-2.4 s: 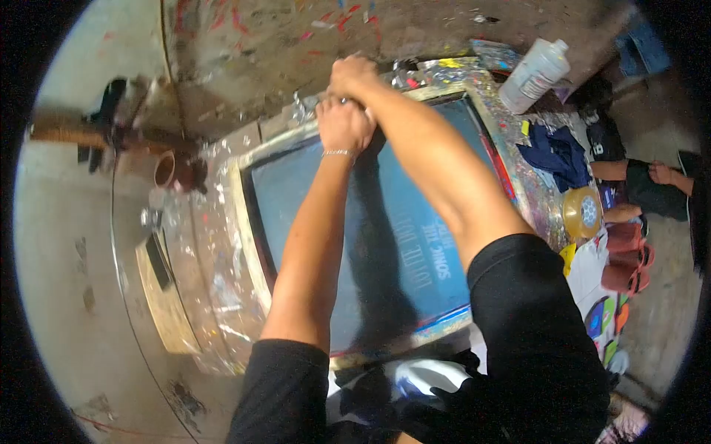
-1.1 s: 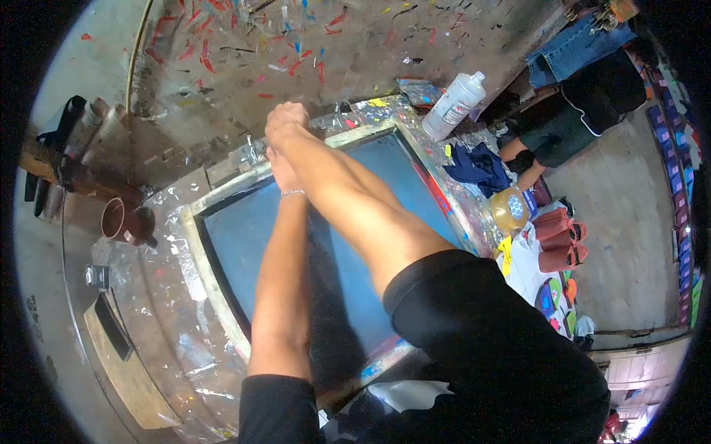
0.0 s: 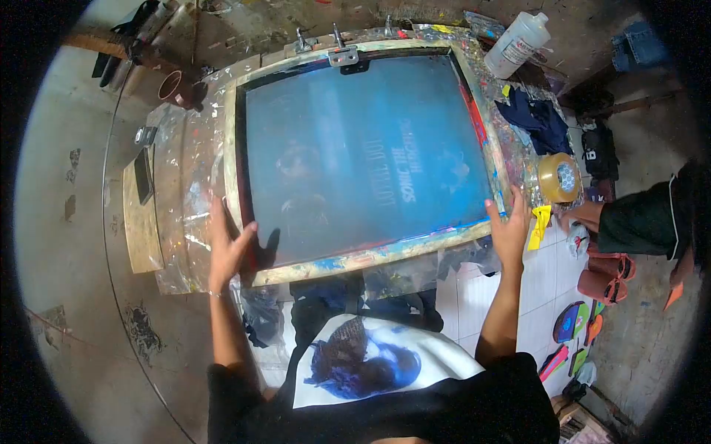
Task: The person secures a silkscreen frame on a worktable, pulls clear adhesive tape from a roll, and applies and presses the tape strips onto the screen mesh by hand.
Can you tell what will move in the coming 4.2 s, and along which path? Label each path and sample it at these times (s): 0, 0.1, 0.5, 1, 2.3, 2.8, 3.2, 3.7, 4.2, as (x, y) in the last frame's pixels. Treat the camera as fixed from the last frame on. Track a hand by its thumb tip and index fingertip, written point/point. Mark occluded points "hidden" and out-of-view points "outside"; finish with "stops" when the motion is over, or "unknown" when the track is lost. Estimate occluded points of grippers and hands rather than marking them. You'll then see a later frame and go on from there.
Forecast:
wooden silkscreen frame with blue mesh: (361, 158) (360, 155) (362, 153) (384, 149) (370, 155) stops
roll of clear yellowish tape: (559, 178) (559, 178) (559, 178) (559, 178) (513, 163) (414, 200) (413, 263) (384, 318) (460, 320)
strip of clear tape: hidden hidden hidden hidden hidden hidden hidden (350, 304) (313, 361)
left hand: (253, 226)/(219, 196) (259, 241)/(224, 208) (248, 240)/(218, 206) (260, 241)/(232, 210) (350, 208)/(350, 159) (392, 235)/(389, 210) (379, 291)/(375, 287) (321, 295)/(320, 296) (133, 389)/(136, 386)
right hand: (495, 203)/(516, 188) (495, 202)/(514, 184) (500, 203)/(511, 188) (512, 213)/(526, 202) (506, 209)/(526, 184) (406, 252)/(417, 222) (406, 310)/(414, 277) (379, 352)/(382, 290) (450, 333)/(433, 298)

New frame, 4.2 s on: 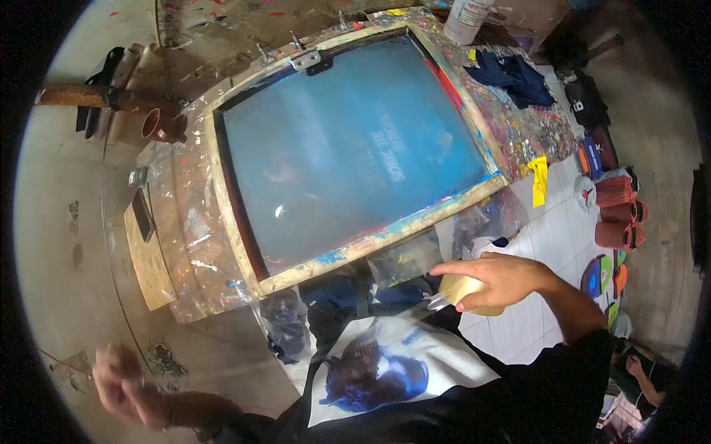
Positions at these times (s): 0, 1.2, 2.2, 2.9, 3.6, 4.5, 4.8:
roll of clear yellowish tape: (471, 293) (540, 149) (550, 127) stops
strip of clear tape: (306, 355) hidden hidden (378, 142) (393, 144) stops
left hand: (128, 400)/(132, 398) (99, 346)/(101, 348) (88, 213)/(89, 216) (316, 54)/(311, 49) (344, 65)/(338, 60) (354, 84)/(334, 63) (355, 94)/(331, 66)
right hand: (461, 308)/(435, 273) (534, 137)/(529, 126) (571, 336)/(540, 326) (451, 247)/(451, 243) (427, 229)/(427, 231) (423, 226)/(425, 229) (420, 228)/(424, 231)

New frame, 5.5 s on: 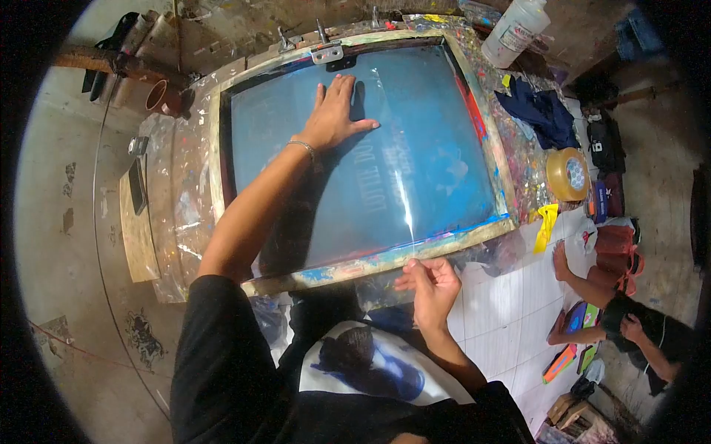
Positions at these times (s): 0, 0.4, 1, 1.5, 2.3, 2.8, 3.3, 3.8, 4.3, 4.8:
left hand: (375, 125)/(351, 78) (378, 115)/(350, 69) (387, 138)/(355, 85) (399, 160)/(376, 101) (396, 154)/(376, 103) (391, 163)/(375, 112) (384, 145)/(357, 96) unknown
right hand: (413, 260)/(416, 264) (413, 260)/(417, 263) (413, 260)/(415, 263) (414, 258)/(417, 261) (415, 256)/(433, 247) (413, 254)/(431, 245) (414, 257)/(431, 249) (423, 242)/(442, 227) (421, 249)/(440, 235) (417, 256)/(431, 246)

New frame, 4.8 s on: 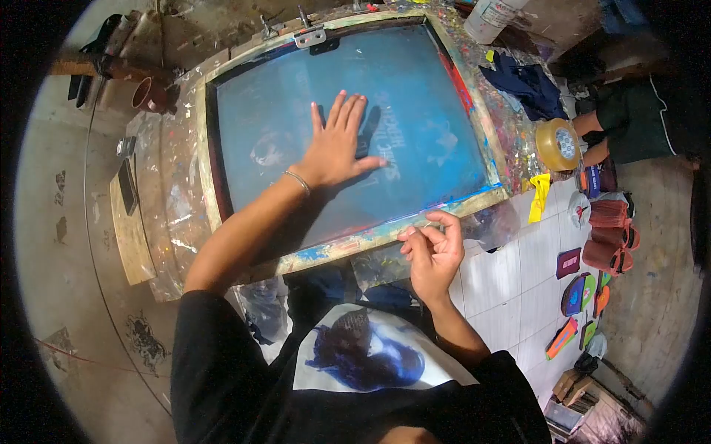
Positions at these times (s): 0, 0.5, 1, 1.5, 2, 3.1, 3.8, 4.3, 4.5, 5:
roll of clear yellowish tape: (558, 144) (558, 144) (558, 144) (558, 144) (558, 144) (558, 144) (558, 144) (555, 145) (550, 145) (545, 225)
left hand: (382, 159)/(360, 100) (389, 169)/(370, 111) (397, 175)/(384, 117) (401, 189)/(391, 127) (404, 186)/(389, 122) (391, 122)/(366, 76) (416, 290)/(430, 240) (371, 299)/(368, 271) (365, 302)/(361, 272) (428, 334)/(438, 269)
right hand: (412, 227)/(426, 216) (412, 228)/(426, 217) (412, 226)/(425, 216) (411, 224)/(423, 215) (414, 236)/(422, 230) (434, 238)/(437, 236) (488, 209)/(492, 206) (545, 131)/(553, 115) (543, 129)/(545, 121) (562, 243)/(566, 238)

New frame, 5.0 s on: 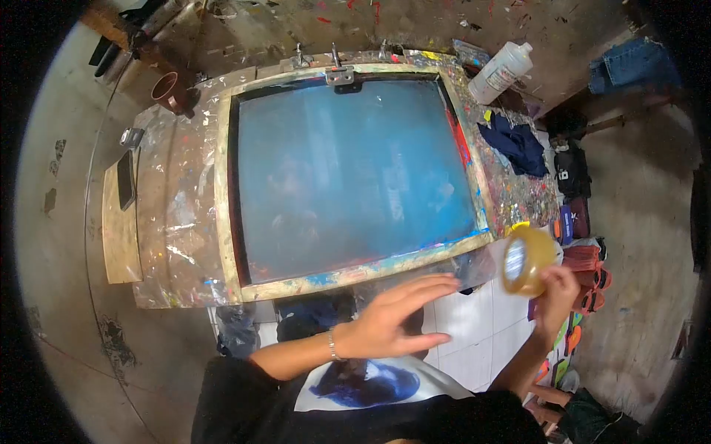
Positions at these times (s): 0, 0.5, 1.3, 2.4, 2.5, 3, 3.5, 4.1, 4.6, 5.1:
roll of clear yellowish tape: (527, 261) (414, 323) (422, 327) (507, 324) (512, 322) (509, 333) (541, 211) stops
strip of clear tape: hidden hidden (315, 239) (107, 432) (117, 439) outside hidden hidden hidden (413, 174)
left hand: (443, 342)/(456, 286) (425, 330)/(431, 300) (128, 110)/(162, 75) unknown
right hand: (541, 275)/(544, 270) (428, 320)/(422, 315) (425, 345)/(430, 292) (487, 392)/(488, 372) (511, 379)/(516, 368) (497, 367)/(504, 349) (532, 207)/(541, 192) (530, 348)/(552, 303) (518, 302)/(525, 289) (435, 282)/(435, 281)

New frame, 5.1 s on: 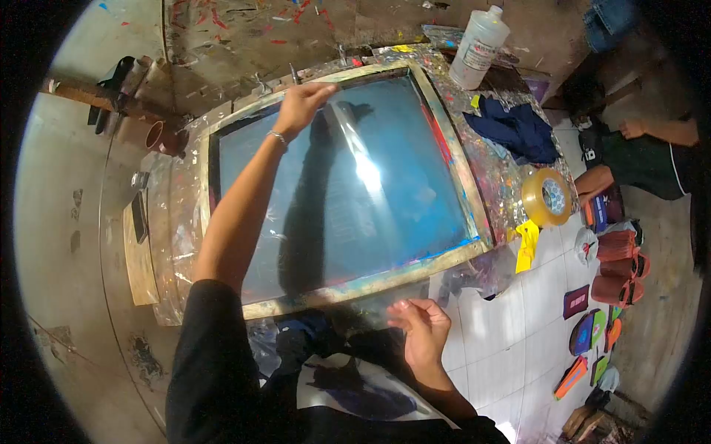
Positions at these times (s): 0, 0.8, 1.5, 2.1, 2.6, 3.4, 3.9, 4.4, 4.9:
strip of clear tape: (373, 186) (384, 196) (382, 200) (381, 200) (379, 199) (376, 198) (375, 199) (376, 196) (372, 191)
left hand: (337, 92)/(338, 90) (357, 108)/(355, 98) (353, 118)/(337, 90) (355, 129)/(333, 95) (357, 139)/(329, 103) (395, 229)/(385, 169) (392, 245)/(386, 187) (395, 253)/(388, 195) (406, 278)/(392, 203)
right hand: (406, 304)/(407, 302) (402, 289)/(404, 293) (402, 289)/(404, 292) (400, 289)/(403, 291) (398, 291)/(401, 291) (401, 286)/(412, 279) (399, 286)/(403, 281) (388, 304)/(386, 293) (380, 324)/(377, 316)

